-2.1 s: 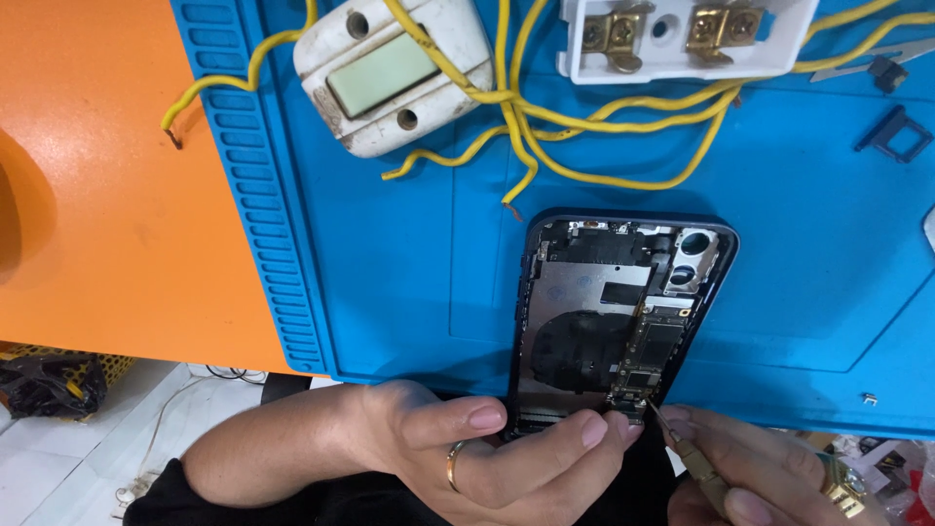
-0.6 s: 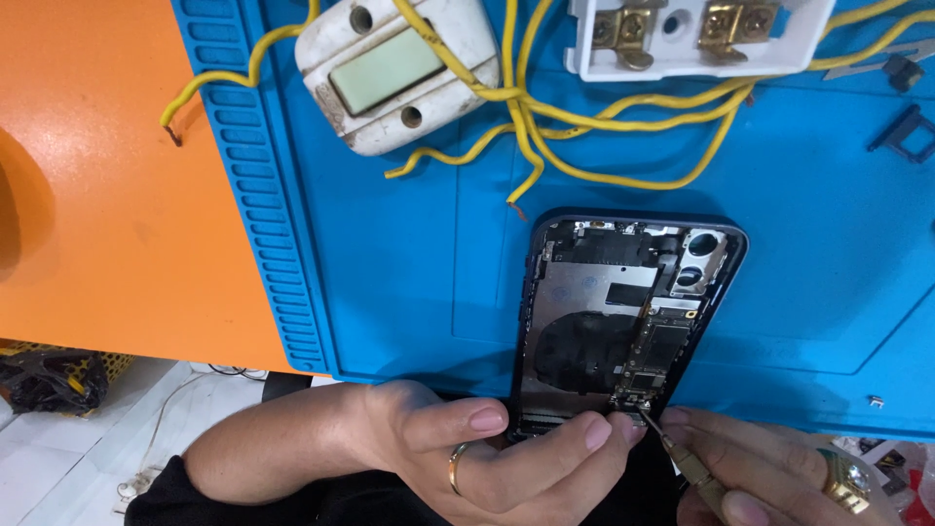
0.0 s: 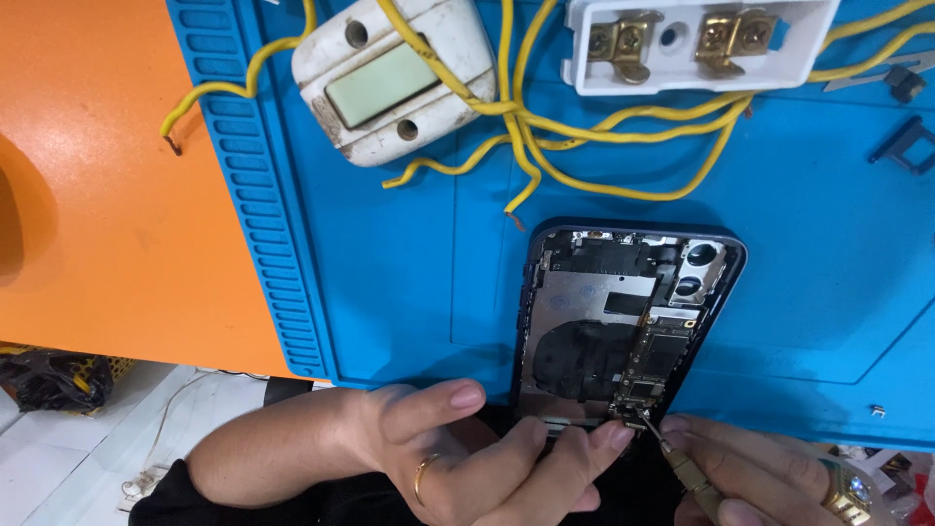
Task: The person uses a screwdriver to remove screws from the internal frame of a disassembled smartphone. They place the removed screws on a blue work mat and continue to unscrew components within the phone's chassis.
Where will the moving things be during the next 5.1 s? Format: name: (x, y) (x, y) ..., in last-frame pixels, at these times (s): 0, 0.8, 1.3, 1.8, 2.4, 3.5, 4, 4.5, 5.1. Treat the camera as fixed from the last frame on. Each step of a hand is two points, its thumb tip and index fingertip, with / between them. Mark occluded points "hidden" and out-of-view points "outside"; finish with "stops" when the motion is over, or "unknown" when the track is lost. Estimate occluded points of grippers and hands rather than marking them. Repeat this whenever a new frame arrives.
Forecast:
brass and yellow precision screwdriver: (701, 488) (703, 491) (706, 493) (877, 474) (757, 426) (782, 418) (792, 433) (774, 428) (750, 422)
left hand: (600, 496)/(624, 429) (594, 521)/(635, 439) (598, 515)/(635, 435) (613, 480)/(633, 424) (558, 437)/(553, 405) (552, 418)/(529, 380) (553, 415)/(526, 388) (551, 429)/(540, 391) (534, 447)/(537, 402)
right hand: (691, 506)/(671, 424) (705, 499)/(677, 427) (685, 507)/(678, 445) (748, 425)/(763, 394) (697, 410)/(691, 387) (774, 439)/(730, 357) (734, 522)/(722, 377) unknown

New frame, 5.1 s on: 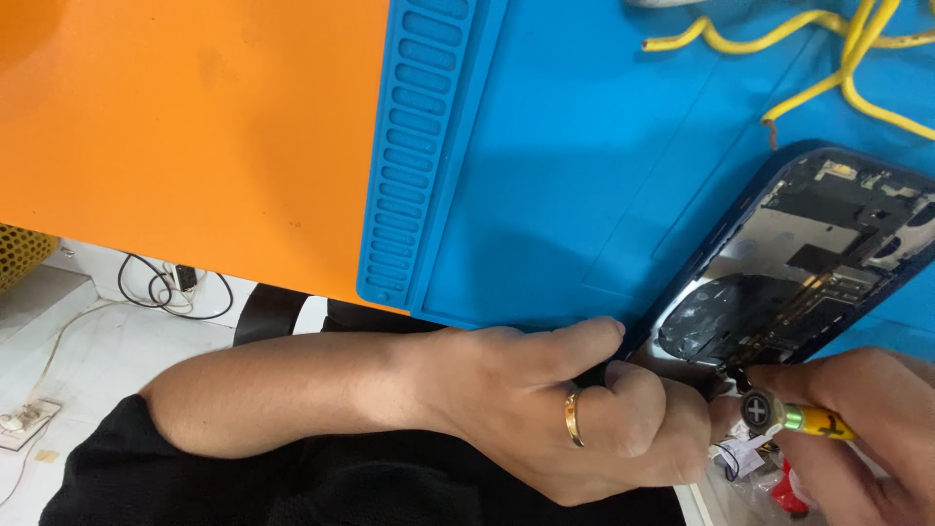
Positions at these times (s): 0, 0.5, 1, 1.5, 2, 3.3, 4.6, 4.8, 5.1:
brass and yellow precision screwdriver: (801, 418) (780, 412) (843, 519) (783, 507) (766, 504) (760, 500) (697, 476) (714, 477) (712, 475)
left hand: (699, 437)/(687, 389) (717, 430)/(698, 382) (731, 492)/(777, 420) (730, 467)/(747, 422) (731, 480)/(754, 423) (728, 493)/(751, 435) (698, 472)/(730, 428) (694, 422)/(726, 425) (686, 489)/(730, 433)
right hand: (761, 413)/(758, 382) (761, 399)/(744, 379) (912, 426)/(829, 373) (801, 483)/(719, 411) (786, 478)/(735, 405) (773, 479)/(729, 406) (707, 484)/(679, 399) (722, 487)/(700, 400) (722, 492)/(689, 403)

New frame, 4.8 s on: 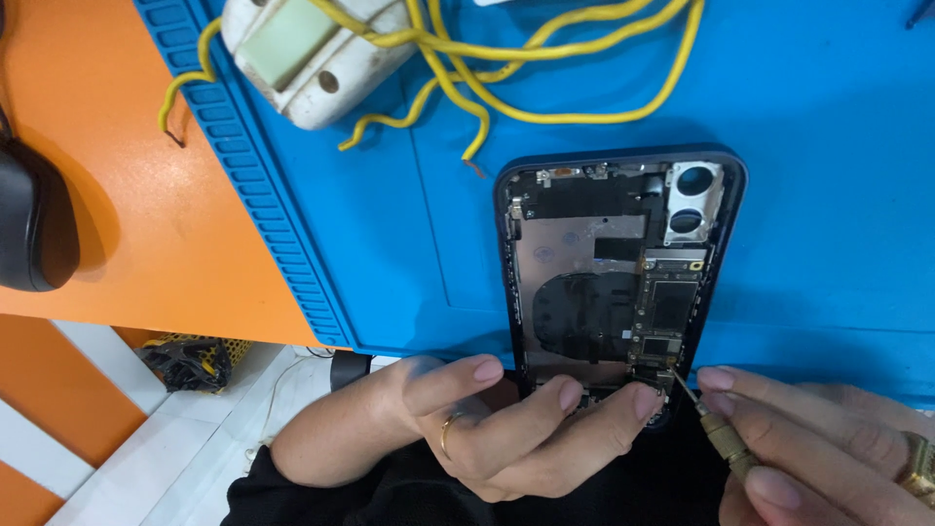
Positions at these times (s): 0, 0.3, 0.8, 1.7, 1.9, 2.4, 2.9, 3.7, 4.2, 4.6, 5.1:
brass and yellow precision screwdriver: (745, 468) (760, 468) (751, 470) (915, 515) (865, 517) (833, 487) (765, 488) (793, 515) (767, 496) (777, 490) (789, 484)
left hand: (631, 397)/(643, 396) (619, 466)/(635, 402) (607, 454)/(610, 410) (621, 434)/(597, 387) (618, 426)/(605, 380) (608, 427)/(612, 377) (624, 436)/(607, 376) (555, 410)/(606, 390) (586, 415)/(638, 396) (628, 408)/(650, 393) (640, 420)/(641, 392)
right hand: (762, 480)/(718, 379) (776, 488)/(723, 385) (756, 500)/(710, 410) (860, 480)/(807, 430) (759, 513)/(897, 510) (816, 438)/(738, 390) (733, 507)/(715, 436) (773, 515)/(756, 462) outside/(741, 465) (754, 508)/(732, 415) (786, 481)/(745, 407)

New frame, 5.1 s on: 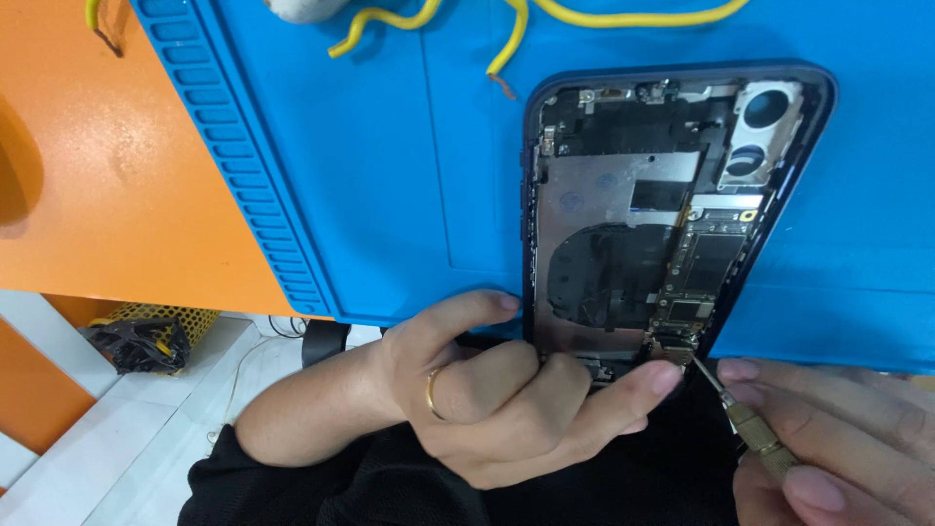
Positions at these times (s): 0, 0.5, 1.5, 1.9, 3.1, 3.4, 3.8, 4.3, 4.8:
brass and yellow precision screwdriver: (779, 460) (775, 468) (789, 462) (797, 465) (780, 469) (822, 465) (796, 444) (788, 440) (865, 434)
left hand: (651, 404)/(660, 375) (653, 405)/(636, 358) (650, 428)/(636, 355) (652, 424)/(636, 360) (645, 434)/(650, 374) (661, 421)/(664, 361) (657, 404)/(664, 339) (664, 404)/(665, 341) (672, 332)/(675, 349)
right hand: (777, 458)/(736, 386) (730, 460)/(727, 423) (749, 482)/(757, 441) (722, 461)/(809, 454) (780, 458)/(737, 397) (815, 439)/(742, 379) (797, 497)/(775, 438) (764, 434)/(794, 431) (864, 407)/(775, 302)

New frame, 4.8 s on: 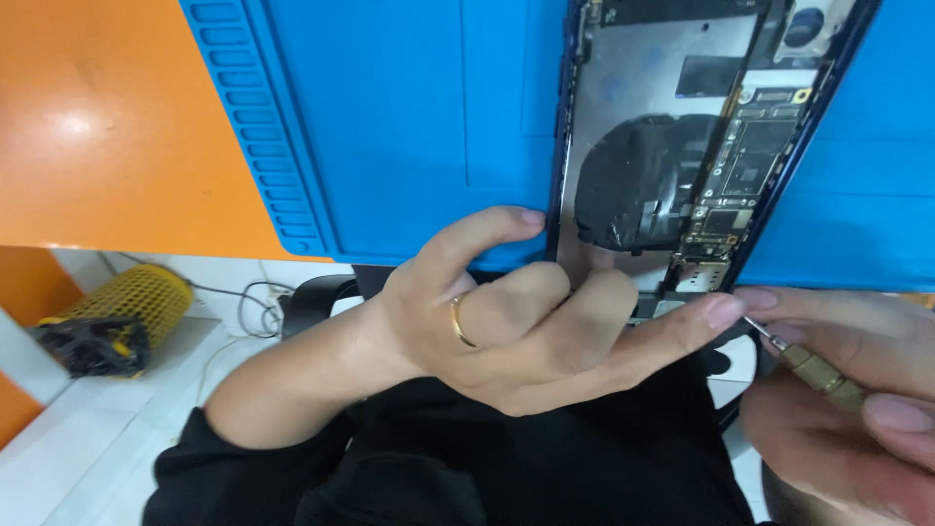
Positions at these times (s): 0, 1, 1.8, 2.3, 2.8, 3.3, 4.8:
brass and yellow precision screwdriver: (855, 399) (861, 387) (842, 335) outside outside outside hidden
left hand: (686, 303)/(705, 309) (645, 262)/(648, 206) (584, 201)/(665, 185) (731, 308)/(764, 237) (657, 286)/(733, 297) (659, 293)/(725, 295) (795, 313)/(885, 251)
right hand: (854, 373)/(767, 281) (850, 383)/(823, 334) (891, 314)/(812, 293) (863, 394)/outside outside outside unknown

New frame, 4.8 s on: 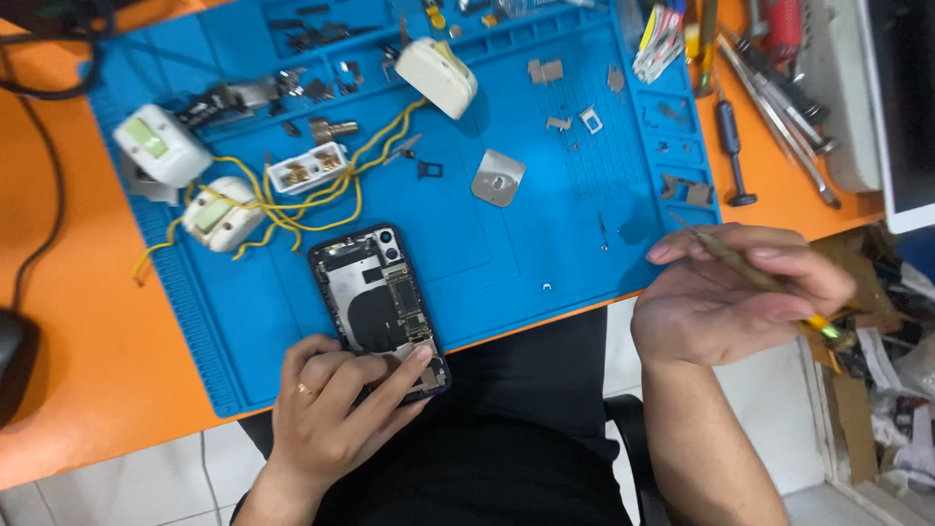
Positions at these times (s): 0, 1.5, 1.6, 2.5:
brass and yellow precision screwdriver: (767, 283) hidden hidden (557, 161)
left hand: (421, 391)/(421, 351) (392, 404)/(395, 382) (387, 407)/(388, 389) (370, 436)/(366, 446)
right hand: (799, 305)/(769, 254) (713, 339)/(774, 320) (744, 408)/(727, 354) (551, 162)/(530, 130)

